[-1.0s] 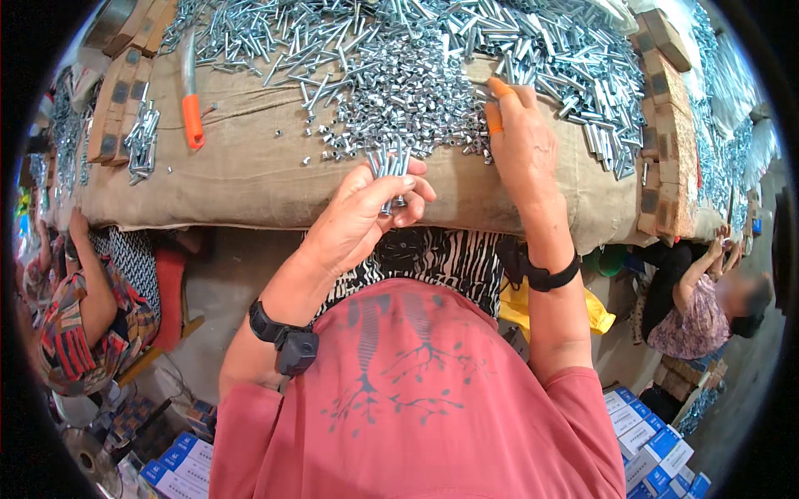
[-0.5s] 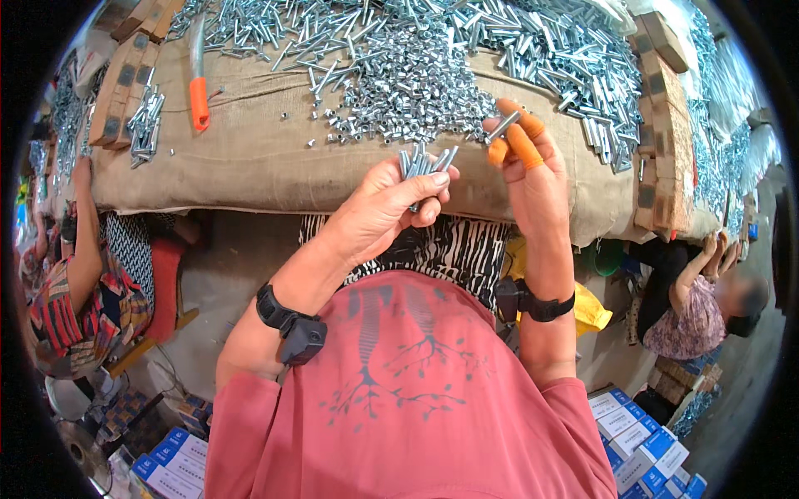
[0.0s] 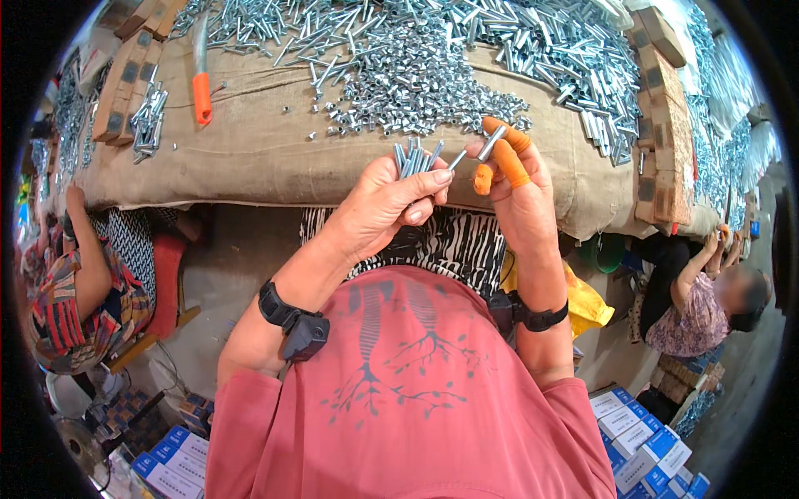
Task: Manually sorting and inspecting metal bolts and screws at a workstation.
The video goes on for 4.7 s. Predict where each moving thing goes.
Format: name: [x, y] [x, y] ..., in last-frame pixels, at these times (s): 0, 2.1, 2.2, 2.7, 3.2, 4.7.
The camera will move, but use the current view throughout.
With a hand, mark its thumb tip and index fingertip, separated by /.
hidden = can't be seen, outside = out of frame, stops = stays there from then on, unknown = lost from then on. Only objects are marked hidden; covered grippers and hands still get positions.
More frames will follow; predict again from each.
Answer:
bunch of silver bolts: [413, 161] [417, 179] [420, 183] [407, 169] [414, 180] [385, 146]
silver metal sleeve: [492, 142] [448, 190] [452, 198] [446, 178] [448, 192] hidden
left hand: [446, 172]/[446, 176] [448, 195]/[440, 196] [449, 202]/[440, 199] [439, 189]/[431, 188] [445, 203]/[437, 199] [413, 153]/[415, 162]
right hand: [508, 146]/[489, 124] [465, 175]/[468, 178] [460, 177]/[468, 194] [465, 166]/[465, 174] [470, 173]/[470, 183] [478, 103]/[471, 87]

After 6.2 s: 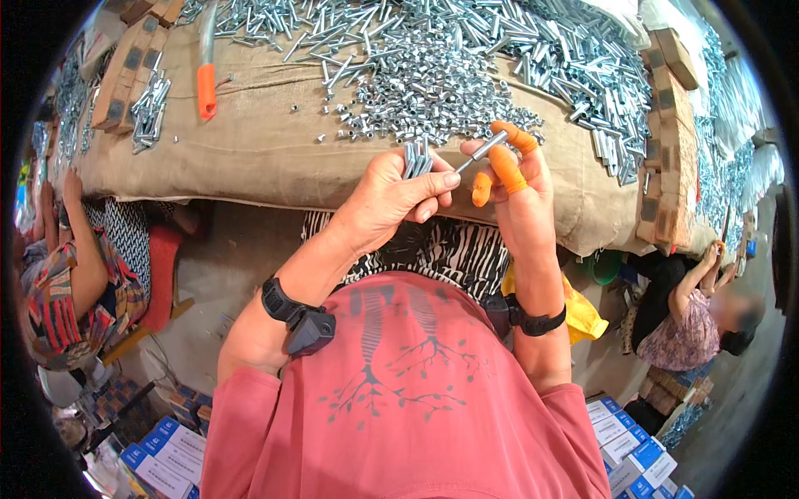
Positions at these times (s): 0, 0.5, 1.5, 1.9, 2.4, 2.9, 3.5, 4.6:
bunch of silver bolts: [416, 161] [409, 164] [379, 143] [393, 157] [416, 165] [417, 167] [417, 181] [401, 174]
silver metal sleeve: [488, 145] [438, 166] [410, 136] [431, 154] [455, 170] [457, 172] [454, 190] hidden
small silver cone nut: hidden hidden hidden [467, 146] [463, 161] [469, 158] [471, 179] hidden
left hand: [452, 174]/[450, 179] [443, 176]/[437, 178] [411, 143]/[405, 141] [428, 165]/[422, 162] [453, 179]/[448, 177] [453, 180]/[448, 182] [456, 205]/[441, 199] [428, 182]/[423, 190]
right hand: [504, 148]/[496, 130] [458, 156]/[452, 140] [464, 153]/[464, 143] [476, 153]/[479, 142] [471, 166]/[467, 152] [477, 163]/[471, 140] [484, 176]/[483, 175] [510, 147]/[496, 123]

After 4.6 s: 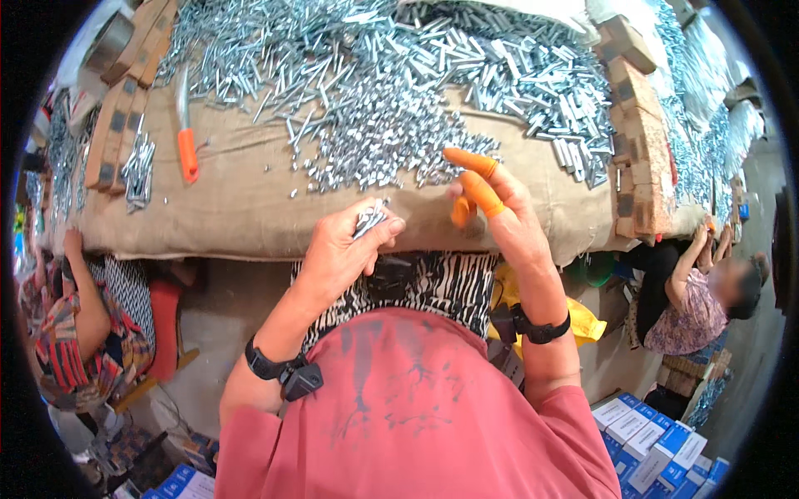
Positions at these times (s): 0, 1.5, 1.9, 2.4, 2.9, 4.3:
bunch of silver bolts: [370, 218] [401, 201] [421, 203] [424, 203] [423, 200] [403, 228]
left hand: [396, 222]/[393, 230] [421, 204]/[424, 211] [445, 209]/[453, 225] [445, 209]/[447, 220] [447, 209]/[454, 215] [434, 241]/[435, 239]
right hand: [467, 177]/[452, 156] [534, 97]/[550, 78] [505, 114]/[509, 85] [599, 194]/[613, 186] [543, 137]/[551, 117] [484, 208]/[473, 179]

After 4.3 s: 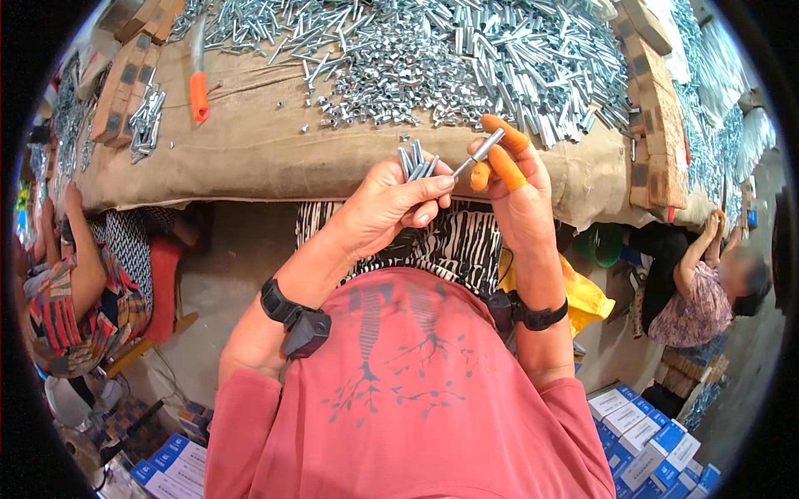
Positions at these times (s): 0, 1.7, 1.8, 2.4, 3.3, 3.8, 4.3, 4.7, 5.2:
bunch of silver bolts: [416, 163] [412, 169] [412, 169] [402, 166] [387, 166] [413, 165] [413, 167] [403, 163] [385, 158]
silver metal sleeve: [488, 143] [457, 177] [457, 177] [448, 175] [423, 202] hidden hidden hidden hidden
silver metal sleeve: hidden hidden hidden hidden hidden [509, 125] [486, 149] [462, 150] [443, 143]
small silver cone nut: hidden [471, 164] [471, 164] [462, 165] [438, 205] hidden hidden hidden hidden
left hand: [448, 177]/[449, 178] [444, 181]/[442, 190] [444, 180]/[441, 189] [436, 179]/[434, 185] [416, 167]/[419, 173] [436, 163]/[448, 158] [448, 178]/[438, 194] [444, 177]/[435, 189] [420, 159]/[413, 177]
right hand: [500, 148]/[489, 122] [478, 168]/[472, 138] [479, 167]/[472, 138] [467, 158]/[467, 172] [507, 139]/[505, 126] [519, 130]/[513, 120] [498, 154]/[484, 142] [473, 153]/[462, 147] [450, 149]/[447, 125]

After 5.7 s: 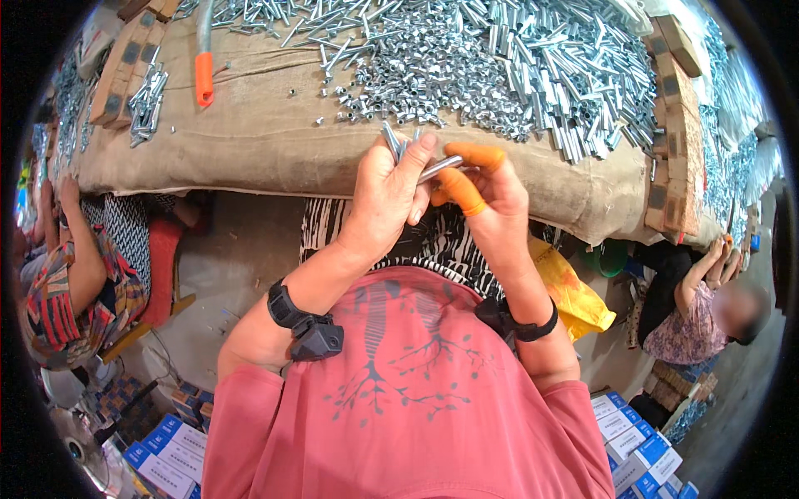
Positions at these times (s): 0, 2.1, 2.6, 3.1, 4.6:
bunch of silver bolts: [396, 143] [416, 166] [415, 159] [394, 158] [424, 172]
silver metal sleeve: [442, 166] [463, 174] [462, 172] [444, 160] hidden
small silver cone nut: hidden [479, 162] [482, 162] [457, 152] hidden
left hand: [427, 136]/[429, 160] [454, 180]/[455, 187] [458, 184]/[451, 192] [438, 169]/[435, 183] [466, 187]/[461, 196]
right hand: [449, 174]/[453, 149] [489, 165]/[481, 146] [486, 160]/[481, 160] [548, 181]/[501, 174] [507, 169]/[502, 143]

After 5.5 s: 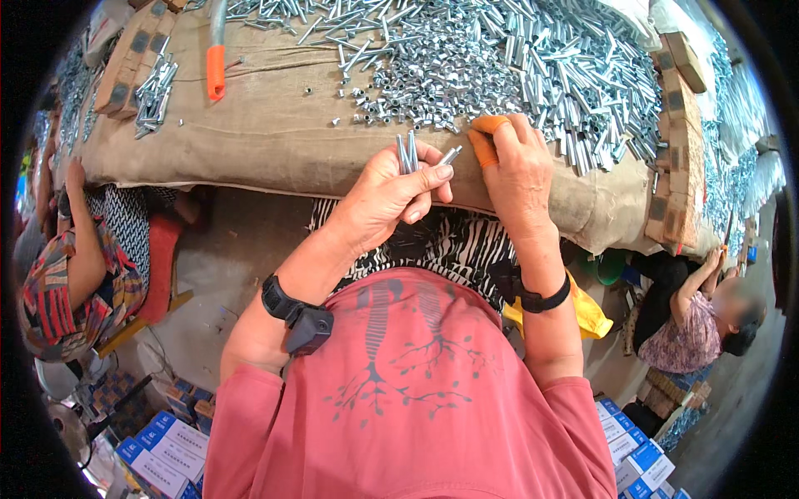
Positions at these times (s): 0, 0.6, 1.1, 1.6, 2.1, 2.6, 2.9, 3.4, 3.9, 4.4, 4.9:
bunch of silver bolts: [407, 153] [437, 172] [441, 182] [447, 186] [442, 181] [428, 170] [425, 168] [397, 157] [428, 182] [395, 139] [426, 133]
silver metal sleeve: [447, 157] [488, 180] [485, 192] [492, 200] [489, 194] [479, 175] [476, 167] [444, 153] [469, 189] [414, 172] [456, 139]
small silver cone nut: hidden [502, 170] [497, 182] [506, 192] [502, 186] [494, 170] [488, 158] [455, 143] [481, 184] [467, 151] [452, 120]
left hand: [443, 162]/[444, 171] [476, 188]/[472, 195] [477, 202]/[469, 206] [480, 206]/[475, 215] [481, 205]/[473, 210] [471, 187]/[465, 192] [464, 177]/[457, 185] [439, 167]/[434, 172] [460, 199]/[456, 200] [415, 125]/[436, 145] [456, 137]/[466, 125]
right hand: [481, 139]/[487, 127] [509, 178]/[511, 144] [504, 188]/[494, 173] [513, 196]/[503, 179] [514, 190]/[514, 195] [561, 182]/[491, 164] [567, 175]/[498, 153] [539, 192]/[478, 158] [495, 177]/[491, 180] [440, 215]/[460, 191] [474, 171]/[486, 162]

